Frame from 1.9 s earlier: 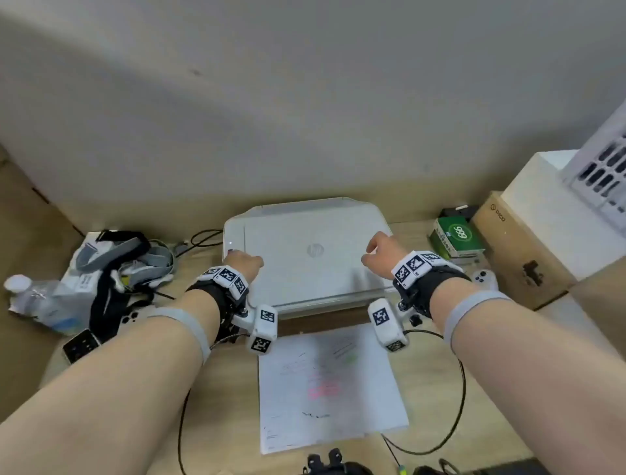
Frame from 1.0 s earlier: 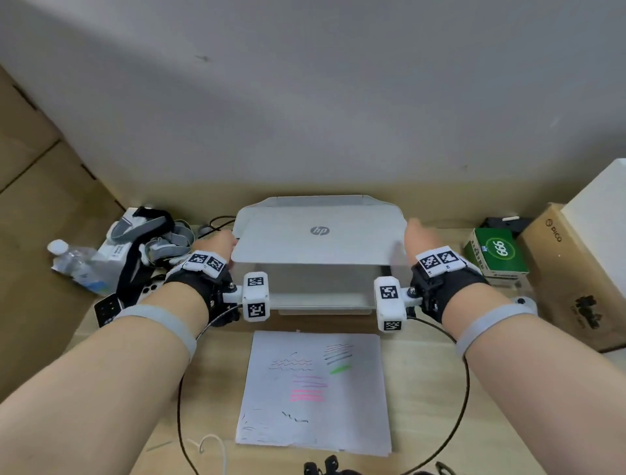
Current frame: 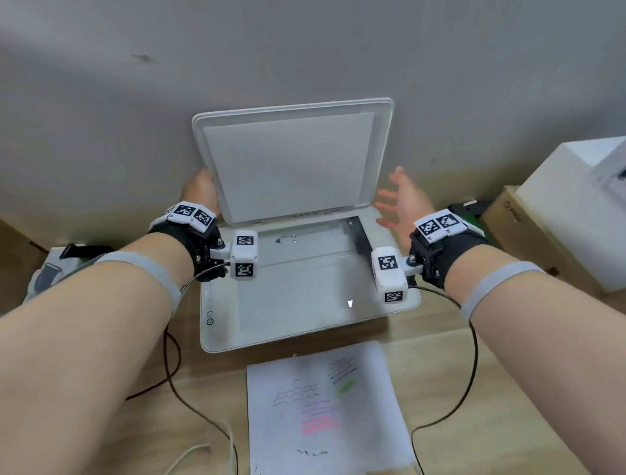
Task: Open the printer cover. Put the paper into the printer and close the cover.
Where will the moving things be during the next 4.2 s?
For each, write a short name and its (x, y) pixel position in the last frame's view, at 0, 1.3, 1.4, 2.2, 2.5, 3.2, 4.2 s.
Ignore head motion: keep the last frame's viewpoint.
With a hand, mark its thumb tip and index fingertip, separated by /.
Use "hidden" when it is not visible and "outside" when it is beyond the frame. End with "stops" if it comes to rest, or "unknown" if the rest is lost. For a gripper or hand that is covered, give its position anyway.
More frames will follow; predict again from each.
white printer cover: (293, 162) (301, 195) stops
sheet with colored scribbles and printed table: (326, 416) (326, 416) (326, 416) (323, 426) (331, 413) (315, 285) (318, 299)
left hand: (213, 182)/(215, 183) (262, 386)/(243, 381) (262, 404)/(246, 396) (254, 438)/(248, 435) (239, 422)/(238, 422) (244, 303)/(257, 290) (264, 317)/(268, 302)
right hand: (399, 169)/(390, 177) (374, 383)/(386, 386) (379, 400)/(387, 381) (397, 401)/(398, 388) (428, 389)/(424, 383) (385, 279)/(375, 262) (368, 308)/(362, 289)

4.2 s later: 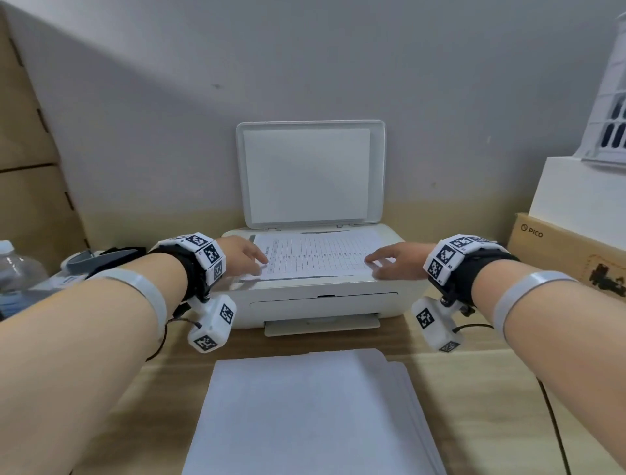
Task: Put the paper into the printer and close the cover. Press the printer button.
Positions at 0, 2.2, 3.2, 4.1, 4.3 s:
white printer cover: (312, 173) (314, 245) (324, 249) stops
left hand: (261, 269)/(268, 263) (235, 255)/(232, 258) (212, 269)/(210, 274) (219, 261)/(219, 277) (221, 263)/(219, 280)
right hand: (373, 271)/(368, 262) (399, 255)/(408, 262) (255, 265)/(260, 255) stops

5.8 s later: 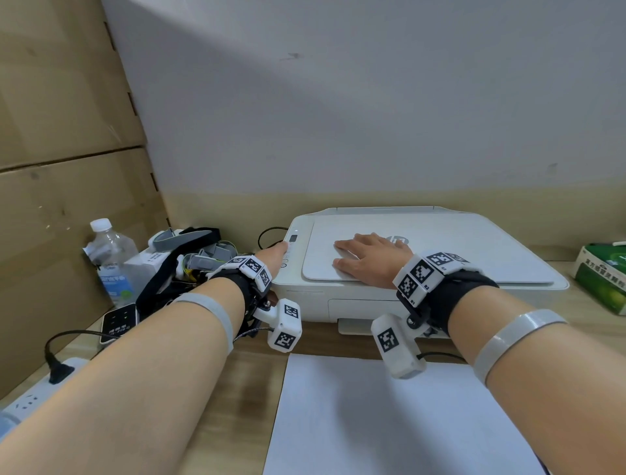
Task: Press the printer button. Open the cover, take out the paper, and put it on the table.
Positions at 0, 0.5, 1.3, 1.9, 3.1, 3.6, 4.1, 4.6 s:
white printer cover: (413, 244) (413, 244) (401, 245) (426, 196) (397, 152) stops
sheet with colored scribbles and printed table: hidden hidden hidden (409, 249) (409, 249) (409, 252) (414, 245) (556, 257)
left hand: (287, 241)/(282, 265) (287, 242)/(282, 267) (326, 229)/(317, 250) (342, 150)/(326, 178) (336, 183)/(323, 191) (339, 214)/(324, 215) (336, 223)/(339, 227) (442, 224)/(442, 220)
right hand: (337, 260)/(337, 243) (337, 259)/(337, 242) (482, 272)/(503, 277) (553, 148)/(543, 171) (484, 162)/(476, 184) (468, 221)/(486, 225) (481, 228)/(496, 229) outside

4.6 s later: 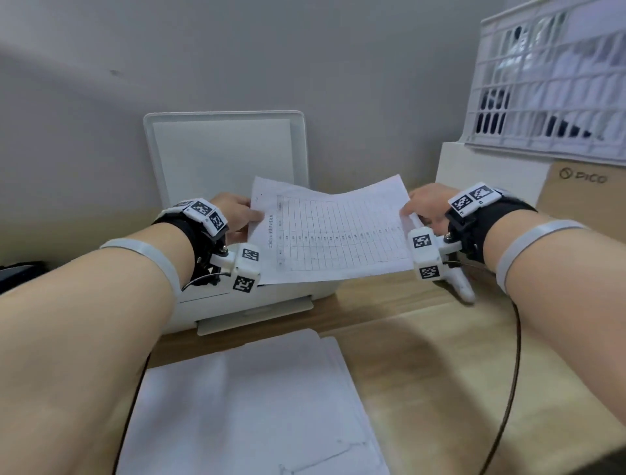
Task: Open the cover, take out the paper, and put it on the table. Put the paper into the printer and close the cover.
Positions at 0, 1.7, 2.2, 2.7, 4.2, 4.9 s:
sheet with colored scribbles and printed table: (333, 233) (429, 358) stops
blank sheet with torn edge: (249, 411) (249, 411) (221, 404) (238, 389) (248, 244) (246, 245)
right hand: (408, 220)/(404, 217) (308, 366)/(313, 351) (302, 357)/(313, 357) (308, 340)/(307, 338) (311, 238)/(310, 231) (299, 193)/(299, 189)

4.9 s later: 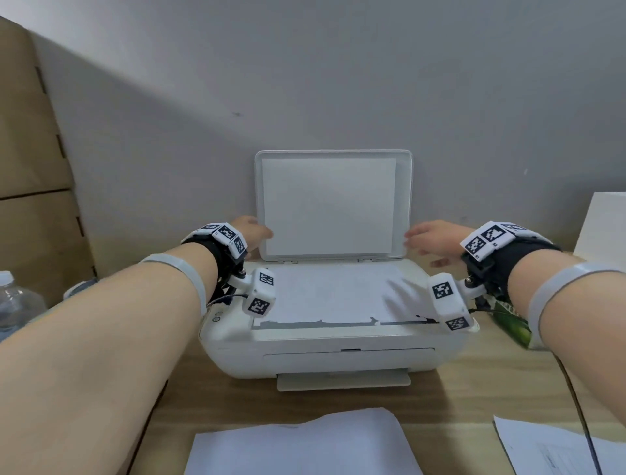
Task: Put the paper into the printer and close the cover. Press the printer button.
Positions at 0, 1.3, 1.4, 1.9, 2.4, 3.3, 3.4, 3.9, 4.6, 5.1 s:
white printer cover: (333, 205) (346, 297) (344, 306) (343, 310) stops
left hand: (271, 234)/(258, 224) (276, 315)/(249, 283) (281, 326)/(251, 289) (211, 303)/(233, 296) (211, 300)/(227, 301) (209, 302)/(222, 300) (208, 303)/(225, 299) (207, 308)/(229, 292) (205, 309)/(227, 302) (205, 308)/(224, 302)
right hand: (406, 242)/(404, 237) (446, 300)/(461, 313) (441, 307)/(458, 318) (383, 290)/(384, 299) (326, 301)/(325, 299) (324, 304)/(317, 299) (323, 304)/(317, 298) (326, 306)/(320, 300) (323, 304)/(317, 295) (324, 305)/(317, 294)

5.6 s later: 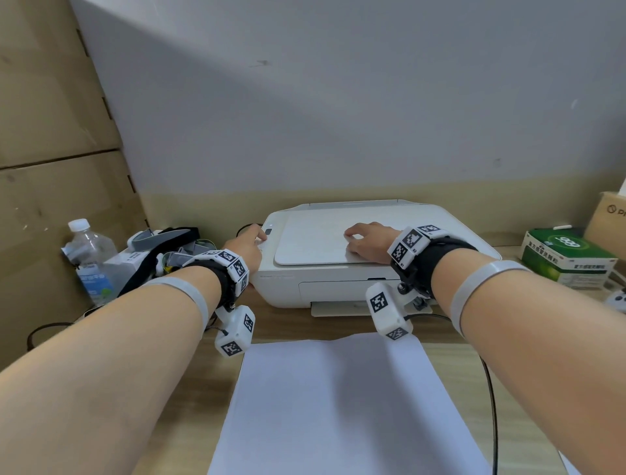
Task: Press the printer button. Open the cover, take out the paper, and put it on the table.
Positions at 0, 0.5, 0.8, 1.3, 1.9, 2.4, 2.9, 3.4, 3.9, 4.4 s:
white printer cover: (372, 232) (372, 232) (369, 233) (369, 231) (377, 174) (362, 152) (356, 151) stops
blank sheet with torn edge: hidden hidden hidden hidden (369, 234) (369, 234) (369, 234) (374, 236) (374, 259) (456, 257)
left hand: (245, 249)/(264, 241) (294, 229)/(289, 222) (301, 224)/(292, 222) (305, 216)/(302, 222) (278, 136)/(281, 154) (283, 119)/(283, 154) (300, 158)/(294, 175) (320, 200)/(309, 204) (338, 204)/(325, 214) (402, 236)/(376, 239)
right hand: (353, 241)/(347, 237) (419, 246)/(424, 244) (447, 239)/(454, 247) (449, 224)/(460, 229) (479, 117)/(469, 140) (458, 122)/(447, 137) (437, 158)/(435, 166) (426, 194)/(430, 206) (430, 222)/(443, 224) (534, 202)/(529, 197)

